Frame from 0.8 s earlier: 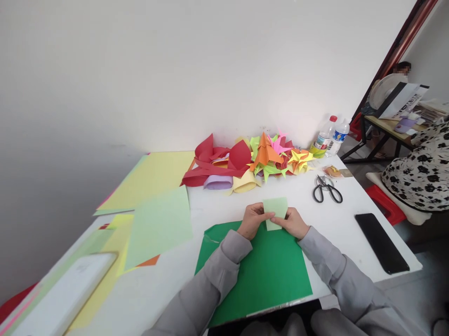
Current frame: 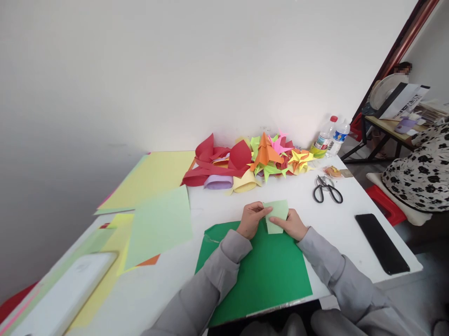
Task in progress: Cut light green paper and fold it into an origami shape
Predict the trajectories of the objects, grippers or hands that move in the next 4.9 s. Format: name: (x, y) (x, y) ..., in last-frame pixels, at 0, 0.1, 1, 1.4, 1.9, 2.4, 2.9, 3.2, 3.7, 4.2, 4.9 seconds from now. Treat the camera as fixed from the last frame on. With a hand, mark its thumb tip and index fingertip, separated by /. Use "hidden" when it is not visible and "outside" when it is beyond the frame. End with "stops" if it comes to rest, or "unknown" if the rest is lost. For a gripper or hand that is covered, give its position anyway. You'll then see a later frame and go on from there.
left hand: (273, 209)/(265, 214) (274, 210)/(266, 214) (269, 206)/(266, 209) (269, 208)/(266, 211) (267, 205)/(262, 212) (264, 201)/(265, 200) (265, 203)/(262, 201) (264, 203)/(262, 198) (270, 206)/(267, 199) (267, 203)/(265, 198) (272, 207)/(270, 200)

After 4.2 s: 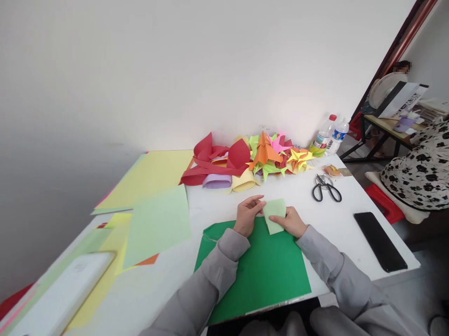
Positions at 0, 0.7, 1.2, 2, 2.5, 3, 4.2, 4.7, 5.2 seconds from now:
folded light green paper: (275, 215) (276, 215) (276, 215) (271, 208) (269, 206) (267, 206) (274, 213) (277, 209) (277, 200)
left hand: (266, 202)/(264, 197) (271, 206)/(269, 199) (275, 211)/(272, 202) (271, 207)/(269, 200) (272, 208)/(269, 201) (273, 209)/(269, 202) (280, 220)/(280, 210) (280, 217)/(279, 206) (280, 217)/(275, 197)
right hand: (270, 219)/(267, 215) (270, 218)/(268, 215) (270, 218)/(269, 217) (269, 217)/(272, 219) (270, 215)/(280, 225) (271, 215)/(280, 226) (282, 204)/(285, 221) (288, 198)/(288, 215) (283, 202)/(281, 215)

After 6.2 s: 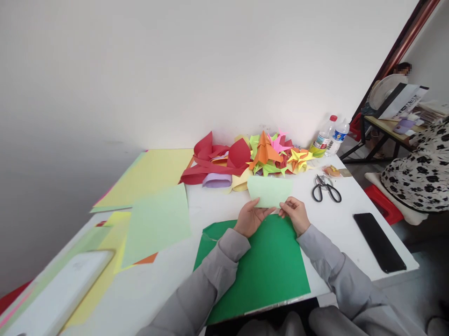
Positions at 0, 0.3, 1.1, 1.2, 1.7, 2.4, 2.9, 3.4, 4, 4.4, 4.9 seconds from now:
folded light green paper: (270, 191) (271, 200) (270, 213) (272, 213) (272, 215) (276, 226) (273, 227) (275, 226) (273, 224) stops
left hand: (262, 199)/(266, 192) (264, 202)/(262, 200) (258, 194)/(268, 199) (264, 200)/(269, 200) (257, 196)/(266, 203) (269, 207)/(270, 209) (270, 209)/(269, 210) (270, 215)/(273, 214) (270, 211)/(273, 213) (270, 212)/(272, 210) (269, 210)/(274, 207)
right hand: (280, 203)/(284, 206) (274, 212)/(275, 209) (280, 205)/(283, 197) (282, 204)/(285, 196) (281, 203)/(285, 200) (276, 208)/(274, 212) (277, 208)/(278, 208) (281, 209)/(278, 208) (280, 209)/(277, 212) (278, 213)/(276, 214) (277, 212)/(274, 212)

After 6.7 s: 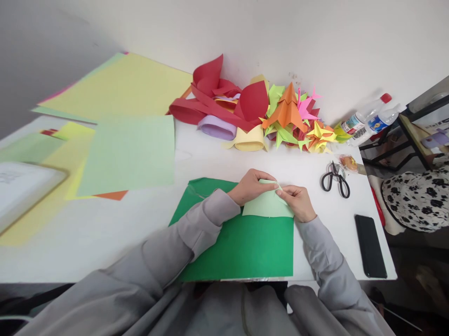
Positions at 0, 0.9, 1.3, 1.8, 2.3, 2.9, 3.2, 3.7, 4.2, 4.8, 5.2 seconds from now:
left hand: (281, 186)/(279, 185) (280, 187)/(277, 186) (280, 190)/(277, 187) (281, 188)/(277, 189) (281, 186)/(278, 190) (279, 191)/(277, 191) (278, 189)/(277, 190) (280, 189)/(276, 189) (279, 184)/(274, 184) (273, 175)/(268, 174) (273, 174)/(267, 173)
right hand: (277, 192)/(276, 193) (274, 194)/(275, 196) (274, 195)/(276, 197) (274, 195)/(274, 198) (274, 196)/(275, 198) (273, 196)/(275, 200) (276, 194)/(275, 200) (276, 193)/(289, 205) (277, 191)/(291, 203) (286, 184)/(293, 202) (290, 183)/(300, 201)

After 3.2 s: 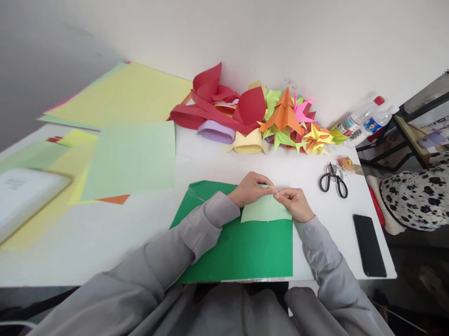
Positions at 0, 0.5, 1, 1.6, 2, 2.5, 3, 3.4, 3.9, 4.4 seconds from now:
folded light green paper: (267, 207) (267, 207) (266, 203) (265, 195) (266, 195) (267, 206) (266, 213) (267, 216) (272, 233) (279, 244)
left hand: (277, 190)/(275, 191) (278, 190)/(275, 190) (277, 185)/(273, 185) (271, 177)/(266, 175) (271, 176)/(265, 174) (279, 191)/(274, 190) (278, 199)/(277, 200) (280, 203)/(276, 205) (282, 209)/(272, 213) (287, 215)/(275, 222)
right hand: (274, 195)/(274, 201) (274, 194)/(287, 206) (275, 192)/(290, 204) (284, 185)/(291, 202) (288, 184)/(298, 201) (276, 198)/(278, 201) (273, 203)/(284, 207) (271, 207)/(287, 211) (275, 215)/(289, 218) (279, 224)/(292, 221)

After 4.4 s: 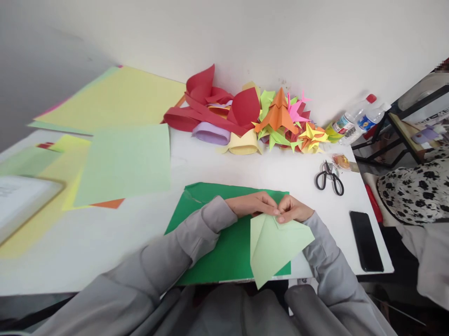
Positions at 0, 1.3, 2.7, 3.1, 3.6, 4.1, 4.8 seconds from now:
folded light green paper: (276, 243) (274, 232) (274, 226) (271, 193) (266, 186) stops
left hand: (283, 214)/(271, 221) (279, 206)/(266, 207) (278, 198)/(270, 202) (262, 170)/(275, 175) (277, 186)/(273, 177) (279, 190)/(274, 179) (279, 192)/(273, 180)
right hand: (276, 223)/(289, 219) (277, 208)/(288, 211) (280, 205)/(288, 209) (284, 184)/(291, 196) (276, 187)/(281, 197) (278, 187)/(282, 199) (278, 185)/(284, 199)

